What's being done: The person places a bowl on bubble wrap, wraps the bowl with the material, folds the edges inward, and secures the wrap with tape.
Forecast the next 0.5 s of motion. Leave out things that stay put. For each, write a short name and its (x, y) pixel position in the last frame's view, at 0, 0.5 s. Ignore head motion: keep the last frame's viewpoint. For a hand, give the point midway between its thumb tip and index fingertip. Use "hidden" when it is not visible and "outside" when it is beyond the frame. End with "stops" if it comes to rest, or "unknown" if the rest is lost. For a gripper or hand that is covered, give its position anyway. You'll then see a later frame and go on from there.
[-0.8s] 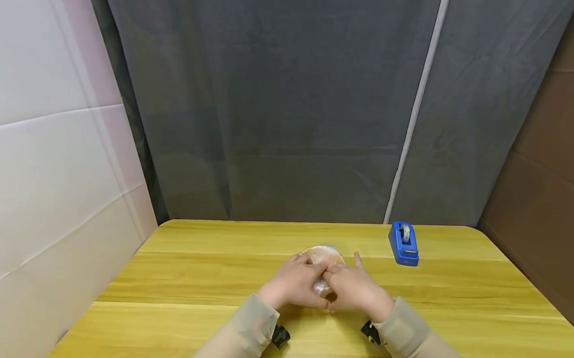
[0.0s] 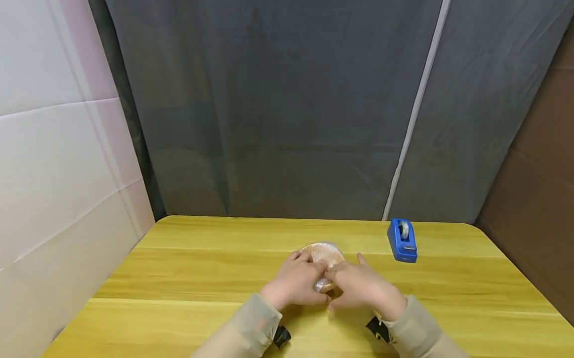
left hand: (317, 286) (313, 269)
right hand: (313, 292) (320, 282)

